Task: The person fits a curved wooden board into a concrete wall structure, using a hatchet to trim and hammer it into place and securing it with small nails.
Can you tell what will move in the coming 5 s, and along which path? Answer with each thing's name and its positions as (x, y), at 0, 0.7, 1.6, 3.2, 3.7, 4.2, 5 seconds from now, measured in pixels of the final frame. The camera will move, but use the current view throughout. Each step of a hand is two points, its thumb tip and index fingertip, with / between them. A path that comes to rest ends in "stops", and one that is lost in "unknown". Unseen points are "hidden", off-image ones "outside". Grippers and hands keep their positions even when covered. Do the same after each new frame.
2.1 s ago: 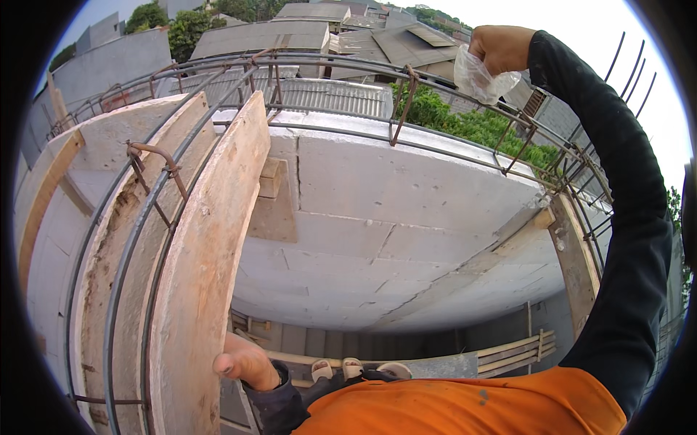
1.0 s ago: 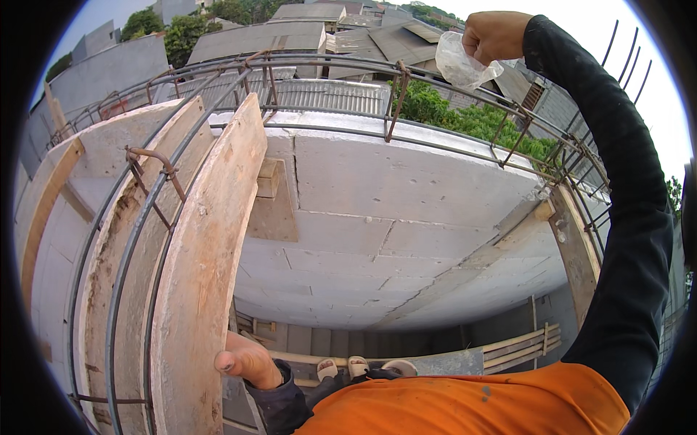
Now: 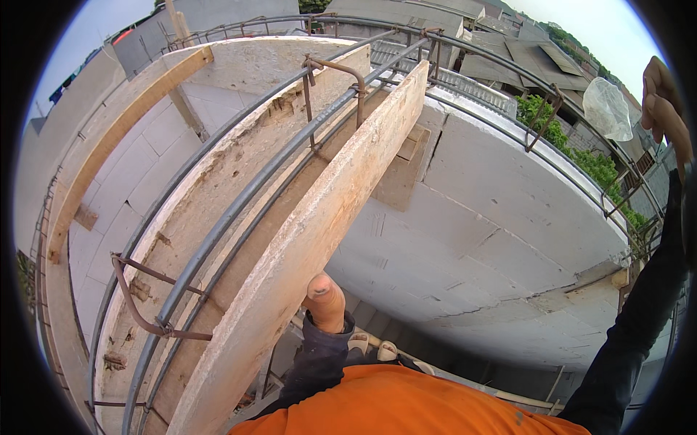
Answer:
long pale wooden board: (300, 245) (216, 335) (190, 287) (208, 313) (234, 259) (265, 208) (254, 238)
wooden-handled hatchet: hidden hidden hidden hidden (455, 342) (420, 378) (428, 384)
left hand: (331, 284)/(281, 239) (352, 227)/(342, 212) (359, 214)/(317, 180) (324, 241)/(281, 206) (303, 252)/(264, 215) (306, 281)/(254, 222) (313, 284)/(252, 227)

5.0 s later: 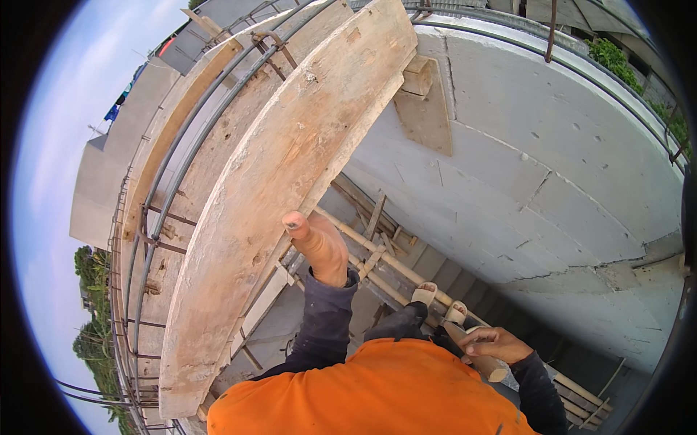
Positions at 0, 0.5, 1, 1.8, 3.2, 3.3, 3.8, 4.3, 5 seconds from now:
long pale wooden board: (259, 190) (275, 198) (264, 219) (263, 247) (220, 277) (221, 276) (215, 270) (211, 277) (211, 270)
wooden-handled hatchet: (470, 350) (595, 320) outside (345, 425) (341, 103) (339, 99) (325, 93) (324, 129) (320, 88)
left hand: (298, 225)/(270, 184) (303, 216)/(289, 182) (309, 209)/(283, 185) (320, 207)/(318, 186) (239, 337)/(166, 303) (245, 333)/(171, 296) (218, 331)/(157, 294) (220, 323)/(153, 300) outside
right hand: (472, 350)/(463, 338) (495, 365)/(494, 326) outside outside/(309, 434) (309, 162)/(341, 145) (309, 161)/(342, 146) (302, 164)/(329, 144) (294, 155)/(301, 136) (304, 157)/(323, 122)

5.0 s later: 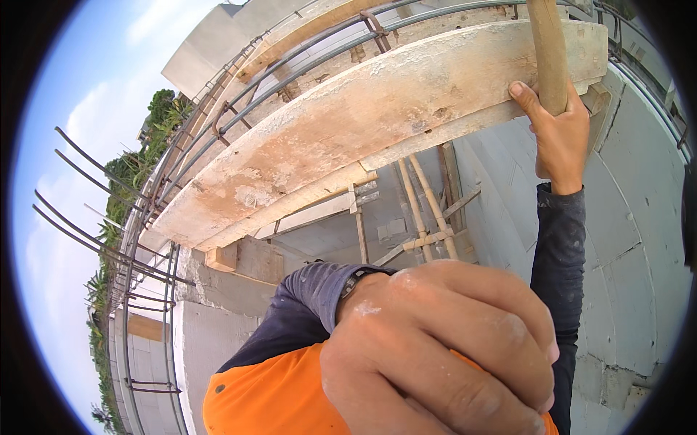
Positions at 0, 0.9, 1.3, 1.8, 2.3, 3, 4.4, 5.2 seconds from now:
long pale wooden board: (354, 120) (407, 86) (409, 80) (416, 73) (395, 85) (370, 107) (354, 122) (419, 89)
wooden-handled hatchet: (548, 49) (537, 53) (535, 66) (534, 70) (544, 69) (514, 185) (556, 203) (529, 103)
small nail: hidden hidden (424, 132) (426, 130) (434, 133) hidden (454, 125) hidden
left hand: outside (426, 135)/(442, 129) (407, 131)/(425, 123) (416, 128)/(419, 125) (415, 131)/(428, 127) (426, 131)/(434, 124) (434, 125)/(440, 126) (418, 132)/(430, 127)
right hand: (513, 83)/(530, 74) (511, 84)/(531, 75) (510, 86)/(529, 71) (507, 87)/(530, 70) (529, 103)/(536, 91) (512, 213)/(525, 179) (522, 229)/(538, 197) (492, 135)/(528, 104)

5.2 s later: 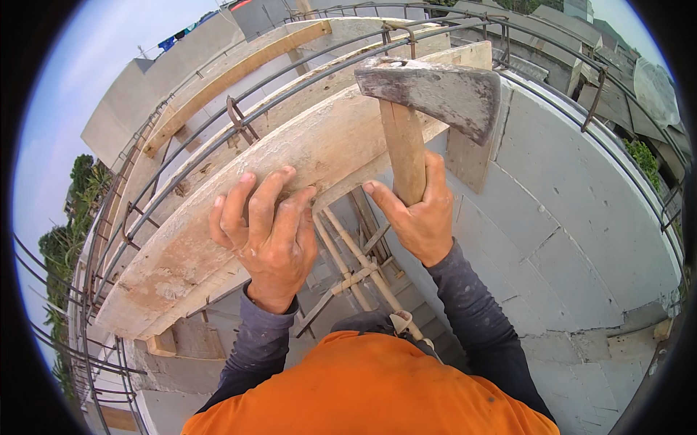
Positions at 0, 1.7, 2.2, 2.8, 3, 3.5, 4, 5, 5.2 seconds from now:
long pale wooden board: (294, 163) (275, 168) (258, 183) (256, 189) (256, 188) (255, 186) (253, 188) (278, 169) (274, 162)
wooden-handled hatchet: (405, 147) (411, 129) (416, 225) (494, 263) (395, 219) (410, 215) (448, 215) (381, 229) (382, 227)
left hand: (300, 204)/(308, 199) (269, 221)/(224, 150) (271, 223)/(228, 155) (278, 225)/(234, 153) (278, 224)/(234, 153) (276, 221)/(233, 153) (275, 223)/(233, 153) (269, 223)/(226, 154) (266, 217)/(223, 154)
right hand: (372, 188)/(406, 147) (375, 175)/(406, 132) (407, 256)/(419, 219) (412, 274)/(437, 227) (394, 251)/(409, 215) (398, 254)/(418, 217) (406, 255)/(431, 217) (376, 251)/(391, 223) (379, 249)/(395, 225)

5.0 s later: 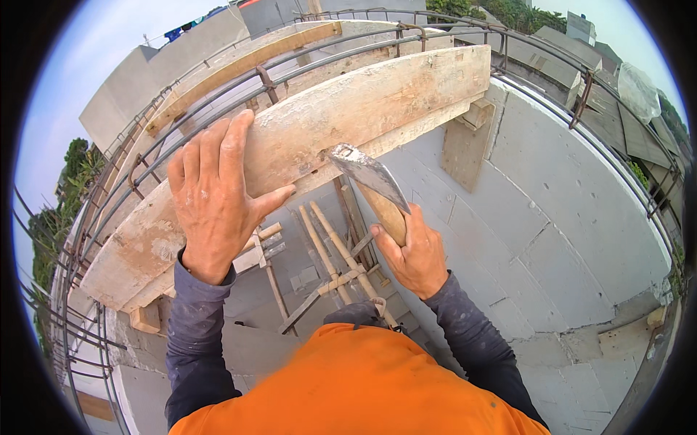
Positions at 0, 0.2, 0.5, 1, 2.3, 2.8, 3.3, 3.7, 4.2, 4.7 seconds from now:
long pale wooden board: (289, 141) (286, 134) (272, 141) (262, 148) hidden (499, 98) stops
wooden-handled hatchet: (383, 207) (384, 205) (472, 234) (369, 203) (431, 182) (431, 181) (501, 269) (522, 288) (528, 284) (530, 287)
right hand: (377, 227)/(393, 202) (380, 226)/(396, 204) (403, 235)/(419, 208) (370, 225)/(383, 208) (424, 182)/(414, 191) (421, 188)/(412, 201) (481, 269)/(482, 274) (505, 287)/(505, 293) (509, 281)/(512, 289) (510, 284)/(513, 291)

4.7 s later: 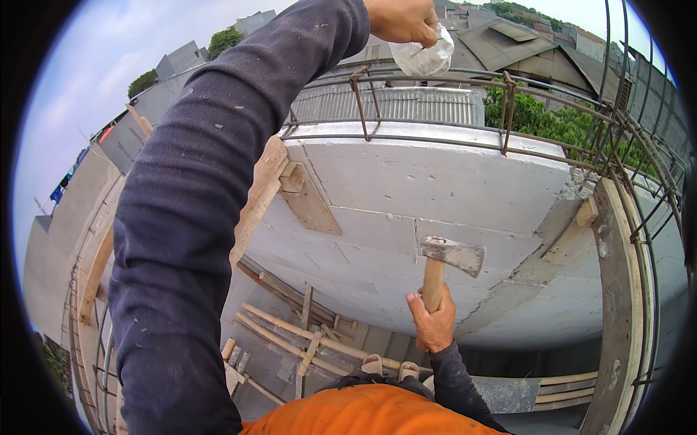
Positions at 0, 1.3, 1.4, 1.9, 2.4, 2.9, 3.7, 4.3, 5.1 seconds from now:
wooden-handled hatchet: (433, 283) (479, 268) (477, 265) (446, 249) (523, 292) (541, 279) (558, 258) (547, 264) (541, 262)
small nail: hidden (449, 102) (448, 144) (405, 264) (492, 286) (550, 229) (543, 239) hidden hidden
left hand: (429, 41)/(422, 43) (429, 70)/(436, 85) (430, 141)/(435, 154) (406, 266)/(406, 268) (486, 280)/(489, 277) (542, 229)/(542, 227) (533, 234)/(537, 232) (549, 216)/(550, 220) (549, 219)/(550, 221)
right hand: (411, 294)/(422, 295) (438, 275)/(448, 266) (439, 270)/(448, 258) (414, 265)/(416, 269) (499, 285)/(494, 288) (530, 278)/(529, 278) (541, 243)/(537, 244) (538, 263)/(539, 259) (531, 259)/(536, 258)

